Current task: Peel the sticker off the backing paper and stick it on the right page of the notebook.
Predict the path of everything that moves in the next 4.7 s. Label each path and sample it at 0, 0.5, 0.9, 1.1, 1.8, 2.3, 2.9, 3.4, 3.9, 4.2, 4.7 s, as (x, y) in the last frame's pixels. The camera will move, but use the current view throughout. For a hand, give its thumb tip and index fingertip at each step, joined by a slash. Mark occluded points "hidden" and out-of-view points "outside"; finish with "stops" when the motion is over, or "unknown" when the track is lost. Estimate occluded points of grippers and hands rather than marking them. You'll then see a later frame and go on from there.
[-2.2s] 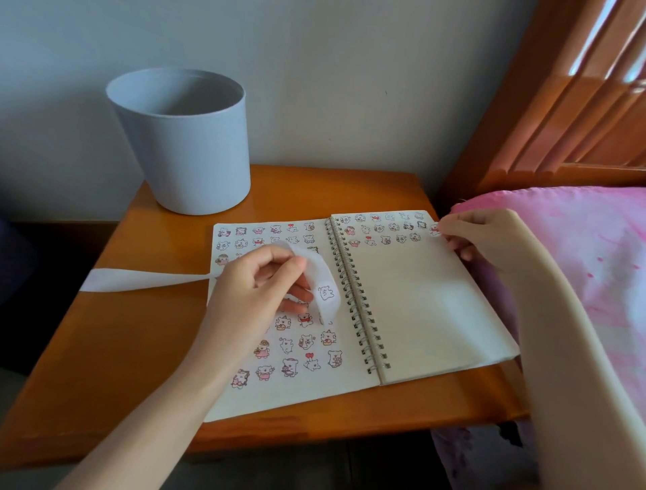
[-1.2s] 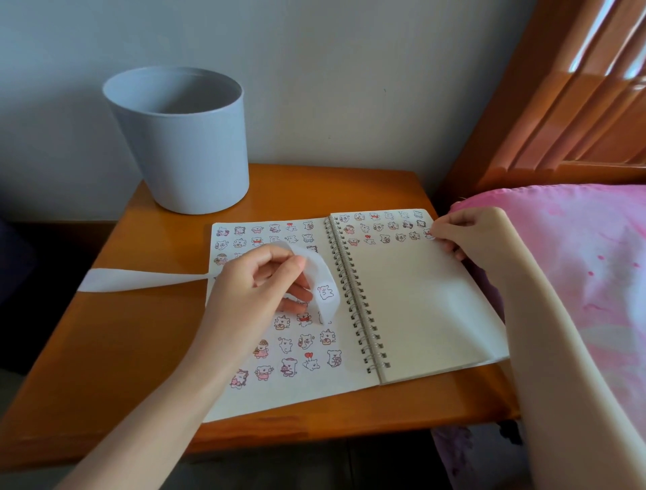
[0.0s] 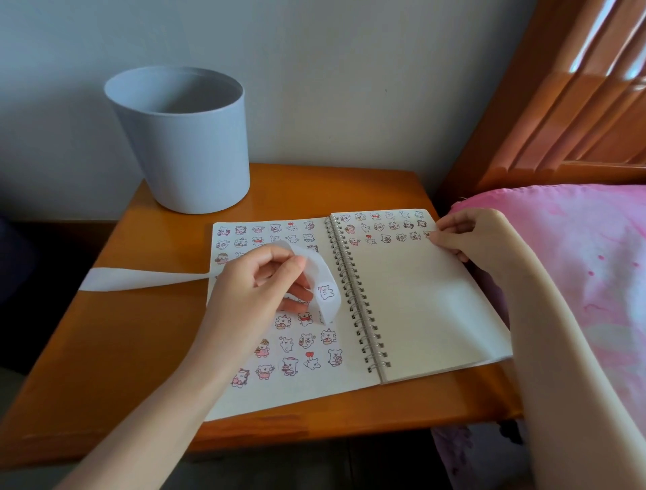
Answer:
small square white cartoon sticker: (326, 291) (327, 291) (326, 292) (326, 292) (320, 282) (315, 266) (314, 266) (320, 259) (365, 250) (362, 252) (360, 253)
right hand: (427, 234)/(433, 226) (417, 224)/(433, 226) (429, 225)/(433, 224) (438, 230)/(437, 223) (320, 262)/(324, 254) (318, 257)/(319, 247) (313, 263)/(312, 255) (315, 259)/(317, 253) (365, 245)/(367, 247) (359, 246)/(361, 246) (357, 248)/(359, 248)

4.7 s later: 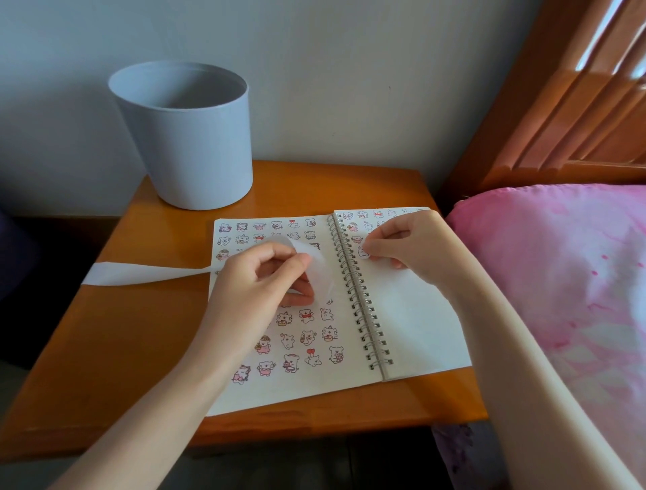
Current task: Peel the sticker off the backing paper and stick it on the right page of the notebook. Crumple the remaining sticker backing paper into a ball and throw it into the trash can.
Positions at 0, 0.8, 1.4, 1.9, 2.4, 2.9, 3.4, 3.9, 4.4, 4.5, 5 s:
long white backing paper strip: (301, 247) (301, 246) (300, 246) (301, 246) (305, 248) (314, 263) (249, 257) (232, 243) (262, 247) (262, 244) (257, 256)
left hand: (306, 258)/(316, 264) (308, 258)/(317, 264) (306, 258)/(314, 264) (307, 259)/(315, 265) (309, 259)/(316, 259) (307, 249)/(312, 246) (184, 278)/(191, 245) (239, 244)/(240, 215) (231, 264)/(237, 229) (200, 273)/(213, 246) (239, 242)/(247, 223)
right hand: (360, 245)/(361, 245) (358, 247)/(361, 247) (358, 246)/(374, 240) (350, 237)/(375, 241) (374, 234)/(377, 236) (314, 246)/(304, 228) (367, 209)/(359, 198) (268, 254)/(258, 241) (348, 213)/(335, 203) (369, 207)/(355, 199) (273, 262)/(257, 245)

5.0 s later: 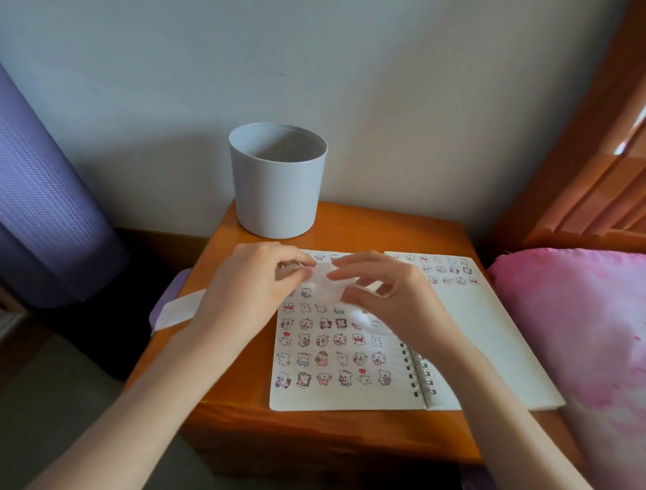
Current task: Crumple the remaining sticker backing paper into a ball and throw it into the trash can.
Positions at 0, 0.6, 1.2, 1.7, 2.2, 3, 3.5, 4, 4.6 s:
long white backing paper strip: (325, 282) (337, 290) (341, 257) (351, 285) (372, 270) (337, 281) (323, 264) (321, 267) (322, 279)
left hand: (313, 268)/(319, 253) (338, 271)/(331, 259) (300, 263)/(301, 249) (348, 271)/(333, 252) (269, 263)/(279, 249) (337, 261)/(337, 239) (317, 250)/(327, 243) (306, 265)/(318, 260) (327, 261)/(341, 240)
right hand: (339, 288)/(327, 273) (341, 279)/(335, 269) (369, 271)/(367, 249) (339, 278)/(335, 276) (388, 259)/(385, 266) (329, 264)/(331, 272) (320, 270)/(312, 262) (342, 271)/(338, 246) (334, 275)/(329, 271)

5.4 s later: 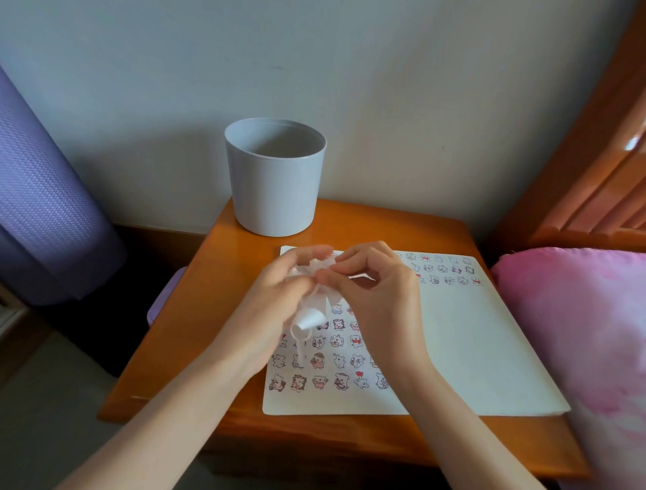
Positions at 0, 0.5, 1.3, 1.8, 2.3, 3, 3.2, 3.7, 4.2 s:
long white backing paper strip: (314, 298) (304, 295) (322, 298) (287, 273) (323, 296) (310, 300) (308, 299) hidden hidden
left hand: (319, 274)/(339, 255) (305, 240)/(318, 238) (320, 245)/(338, 261) (272, 226)/(292, 213) (322, 247)/(341, 261) (328, 246)/(331, 269) (327, 251)/(327, 274) (334, 243)/(299, 296) (329, 243)/(313, 301)
right hand: (316, 274)/(326, 276) (313, 267)/(295, 253) (320, 271)/(327, 279) (283, 315)/(280, 263) (326, 271)/(330, 273) (310, 279)/(334, 284) (306, 289)/(330, 288) (337, 265)/(343, 270) (324, 269)/(329, 277)

